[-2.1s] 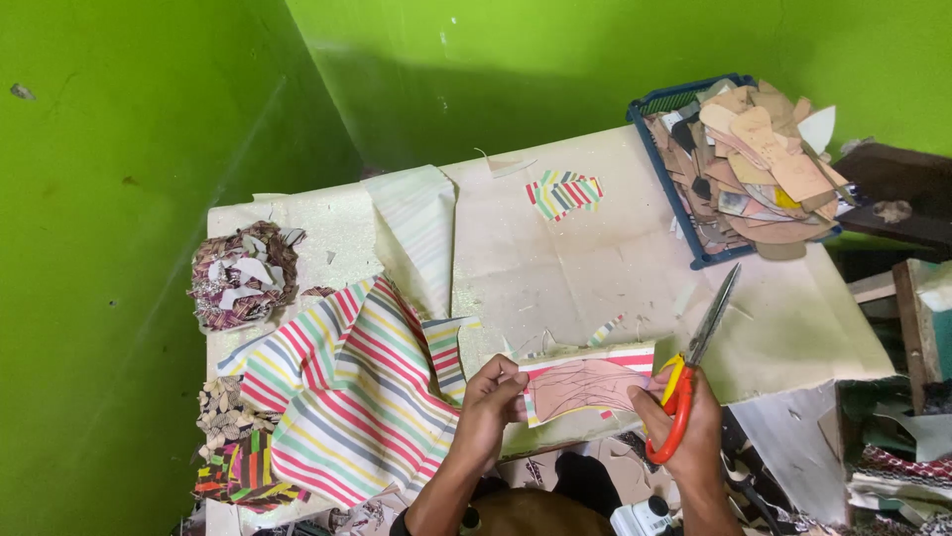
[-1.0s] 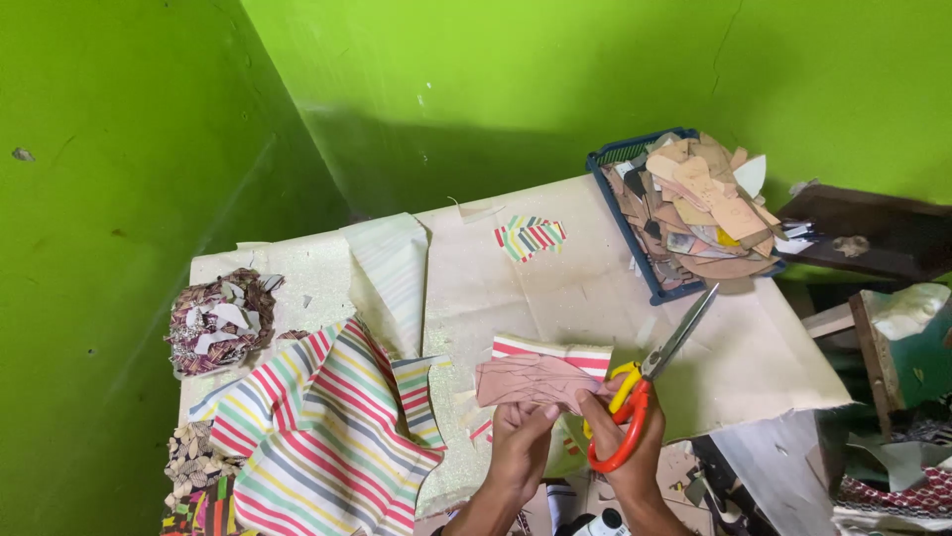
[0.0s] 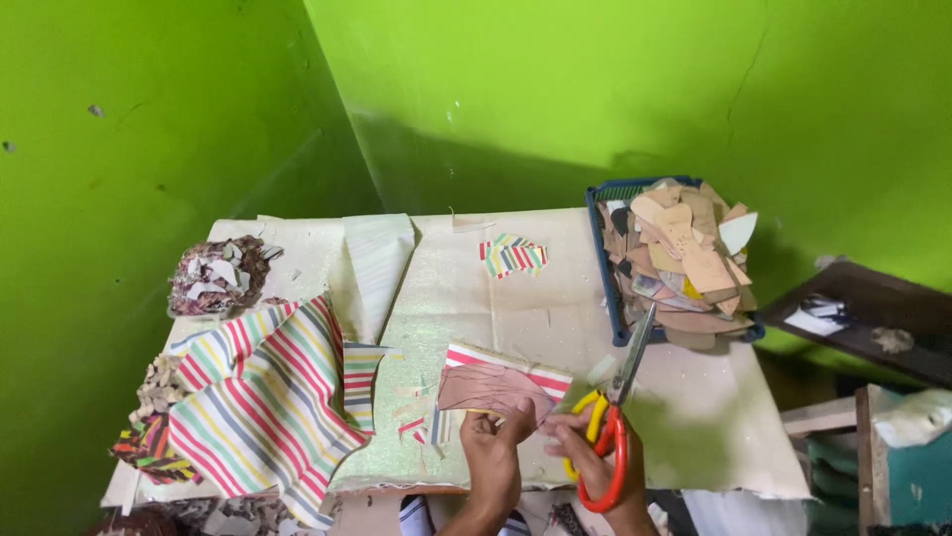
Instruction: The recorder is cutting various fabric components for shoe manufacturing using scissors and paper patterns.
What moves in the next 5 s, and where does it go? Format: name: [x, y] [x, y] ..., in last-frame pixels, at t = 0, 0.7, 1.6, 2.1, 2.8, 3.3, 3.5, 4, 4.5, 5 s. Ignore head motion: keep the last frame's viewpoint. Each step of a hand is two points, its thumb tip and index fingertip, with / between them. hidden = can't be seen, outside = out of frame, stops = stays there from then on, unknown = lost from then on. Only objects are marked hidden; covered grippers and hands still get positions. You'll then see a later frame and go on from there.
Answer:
scissors with orange and yellow handles: [614, 404] [601, 471] [579, 448] [582, 446] [585, 453] [584, 460] [582, 457] [581, 456] [585, 461] [596, 410]
pink paper pattern with striped fabric piece: [500, 387] [488, 356] [504, 361] [506, 360] [506, 374] [506, 380] [508, 384] [508, 387] [505, 388] [518, 389]
left hand: [523, 402]/[517, 397] [507, 381]/[500, 372] [525, 385]/[521, 383] [529, 385]/[524, 381] [532, 399]/[528, 396] [531, 406]/[528, 406] [534, 411]/[531, 407] [536, 418]/[536, 406] [533, 418]/[531, 408] [545, 419]/[542, 411]
right hand: [568, 430]/[578, 411] [617, 498]/[598, 487] [592, 450]/[570, 460] [598, 457]/[579, 468] [605, 468]/[585, 485] [595, 492]/[584, 489] [594, 479]/[580, 484] [582, 500]/[575, 482] [598, 484]/[583, 485] [571, 452]/[581, 430]

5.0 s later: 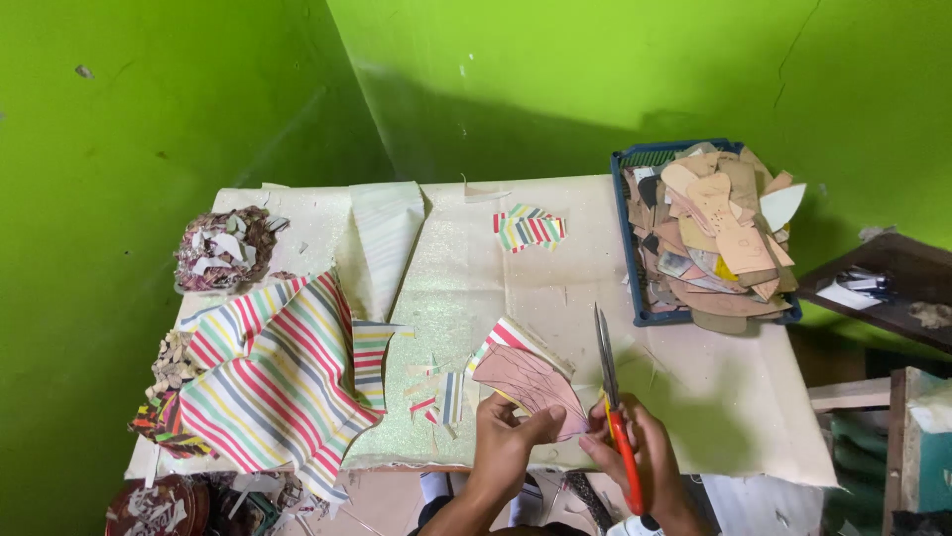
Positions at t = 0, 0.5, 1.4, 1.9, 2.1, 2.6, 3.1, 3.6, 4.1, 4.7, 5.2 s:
scissors with orange and yellow handles: [613, 402] [596, 396] [603, 470] [593, 475] [593, 469] [591, 463] [590, 461] [586, 463] [593, 456] [591, 462] [587, 466]
pink paper pattern with striped fabric piece: [530, 378] [532, 378] [506, 377] [515, 391] [522, 393] [536, 398] [534, 403] [528, 406] [535, 412] [532, 421] [532, 429]
left hand: [558, 411]/[555, 403] [556, 403]/[553, 406] [505, 376]/[506, 379] [522, 390]/[524, 382] [528, 393]/[530, 384] [541, 399]/[542, 390] [539, 402]/[543, 395] [535, 404]/[537, 395] [542, 409]/[544, 399] [541, 418]/[545, 412] [541, 427]/[547, 422]
right hand: [584, 445]/[596, 422] [574, 431]/[586, 418] [620, 488]/[598, 486] [605, 489]/[585, 499] [602, 487]/[583, 487] [599, 484]/[585, 473] [616, 500]/[577, 474] [597, 476]/[587, 485] [590, 488]/[590, 476] [597, 498]/[596, 486] [591, 498]/[585, 478]

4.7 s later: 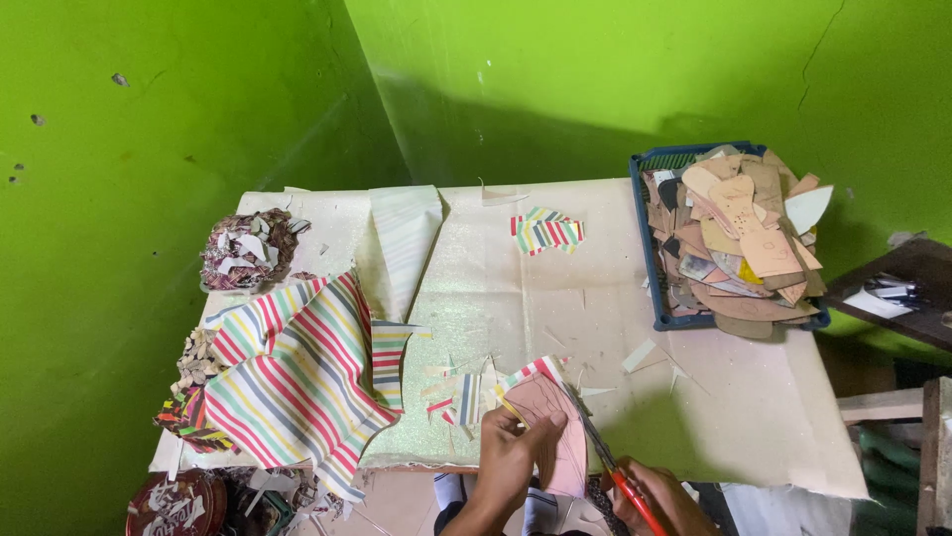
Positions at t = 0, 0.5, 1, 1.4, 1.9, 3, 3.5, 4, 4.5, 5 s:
scissors with orange and yellow handles: [607, 462] [604, 465] [605, 461] [601, 462] [603, 465] [516, 428] [513, 428] [474, 409] [485, 417] [508, 426]
pink paper pattern with striped fabric piece: [549, 420] [549, 428] [544, 443] [540, 448] [500, 416] [410, 367] [402, 373] [413, 384] [415, 391] [443, 417]
left hand: [557, 416]/[561, 411] [558, 426]/[564, 420] [554, 439]/[562, 429] [551, 446]/[557, 433] [504, 414]/[511, 404] [411, 338]/[422, 336] [408, 343]/[421, 341] [423, 353]/[433, 353] [427, 361]/[437, 362] [456, 386]/[467, 385]
right hand: [614, 497]/[612, 485] [609, 497]/[602, 477] [604, 501]/[613, 490] [607, 492]/[603, 489] [600, 505]/[591, 492] [507, 455]/[506, 444] [529, 432]/[504, 445] [458, 435]/[462, 432] [467, 442]/[479, 442] [497, 453]/[503, 447]

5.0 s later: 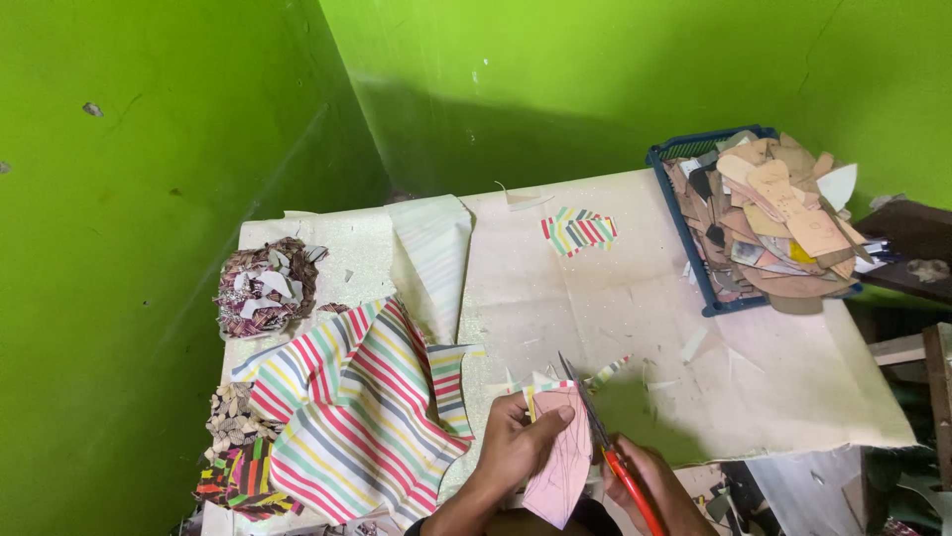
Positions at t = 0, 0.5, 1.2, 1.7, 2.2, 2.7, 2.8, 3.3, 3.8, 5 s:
scissors with orange and yellow handles: [604, 441] [679, 459] [719, 480] [705, 479] [714, 470] [703, 467] [716, 473] [721, 477] [703, 476] [716, 433]
pink paper pattern with striped fabric piece: [559, 447] [632, 465] [693, 476] [700, 477] [701, 480] [703, 487] [702, 487] [702, 491] [699, 493] [666, 503]
left hand: [566, 412]/[575, 410] [630, 425]/[638, 432] [684, 435]/[692, 442] [691, 436]/[696, 438] [691, 441]/[697, 440] [702, 447]/[710, 446] [701, 448]/[710, 450] [702, 451]/[711, 454] [696, 452]/[706, 458] [691, 479]/[685, 477]
right hand: [603, 471]/[600, 462] [708, 503]/[658, 479] [736, 525]/[703, 479] [711, 519]/[703, 495] [724, 512]/[693, 483] [720, 482]/[689, 477] [728, 512]/[703, 467] [732, 515]/[702, 477] [716, 495]/[694, 487] [692, 466]/[697, 443]

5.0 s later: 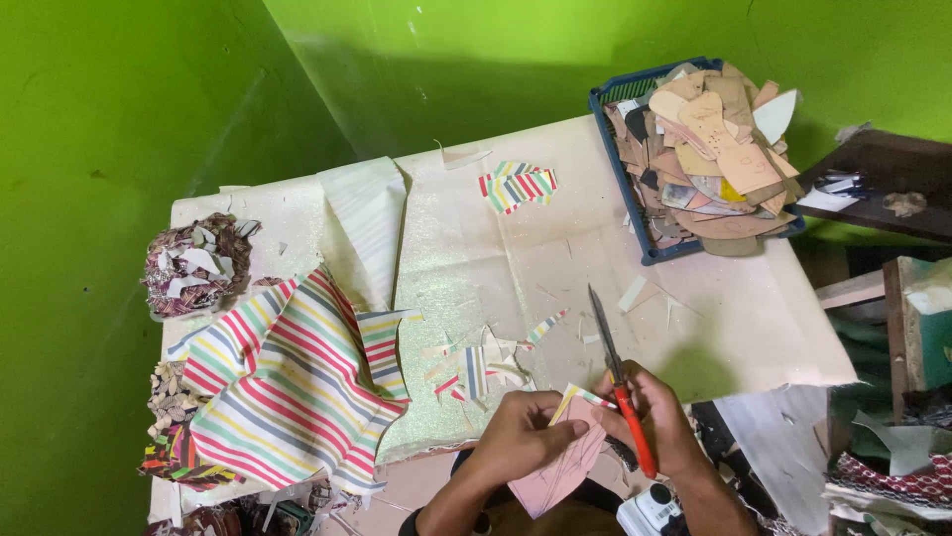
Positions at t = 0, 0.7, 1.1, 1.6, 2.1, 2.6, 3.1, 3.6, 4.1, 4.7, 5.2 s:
scissors with orange and yellow handles: [619, 383] [608, 332] [548, 340] [543, 335] [576, 354] [594, 380] [618, 396] [617, 411] [608, 416] [599, 409] [596, 405]
pink paper pattern with striped fabric piece: [562, 453] [490, 331] [443, 329] [447, 331] [461, 321] [504, 329] [530, 346] [529, 369] [513, 377] [504, 380] [501, 378]
left hand: [581, 428]/[580, 427] [425, 376]/[476, 324] [472, 342]/[475, 324] [477, 335]/[472, 322] [498, 321]/[495, 317] [547, 323]/[534, 317] [576, 341]/[563, 337] [576, 362]/[555, 353] [558, 369]/[539, 359] [550, 370]/[537, 364] [547, 372]/[529, 365]
right hand: [594, 415]/[601, 394] [548, 335]/[572, 332] [497, 336]/[515, 338] [495, 337]/[508, 334] [580, 382]/[547, 371] [597, 425]/[569, 397] [621, 442]/[592, 413] [619, 457]/[607, 441] [605, 457]/[608, 447] [596, 456]/[604, 436] [592, 449]/[596, 428]

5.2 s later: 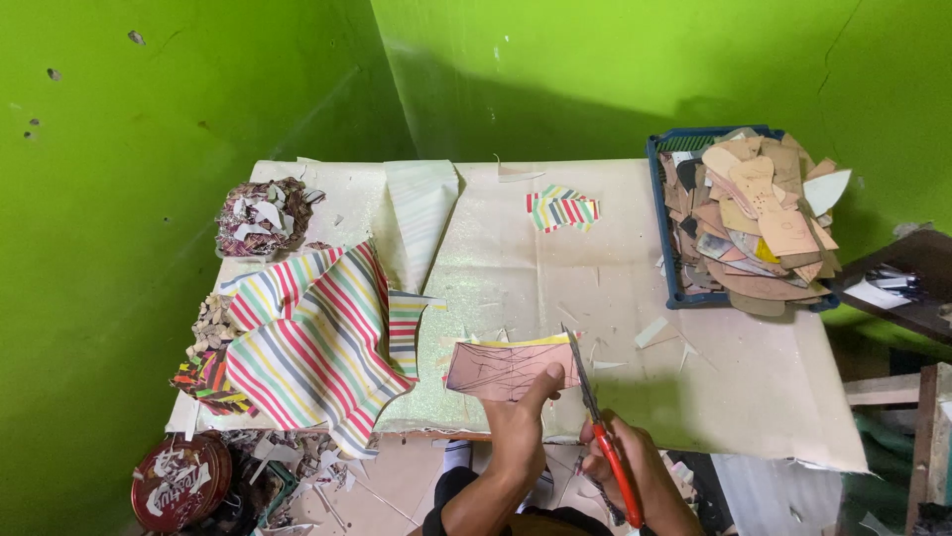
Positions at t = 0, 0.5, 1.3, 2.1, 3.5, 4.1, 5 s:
scissors with orange and yellow handles: [595, 418] [596, 414] [591, 411] [592, 404] [599, 387] [626, 428] [618, 431]
pink paper pattern with striped fabric piece: [512, 366] [513, 370] [515, 368] [519, 365] [524, 356] [525, 341] [548, 351]
left hand: [555, 370]/[540, 362] [557, 378]/[542, 362] [557, 376]/[551, 370] [562, 376]/[560, 373] [565, 366]/[559, 361] [552, 376]/[557, 374] [567, 390]/[570, 389]
right hand: [582, 456]/[590, 443] [586, 457]/[584, 439] [587, 455]/[575, 433] [603, 460]/[577, 431] [612, 447]/[583, 419] [641, 483]/[611, 436] [625, 469]/[607, 449]

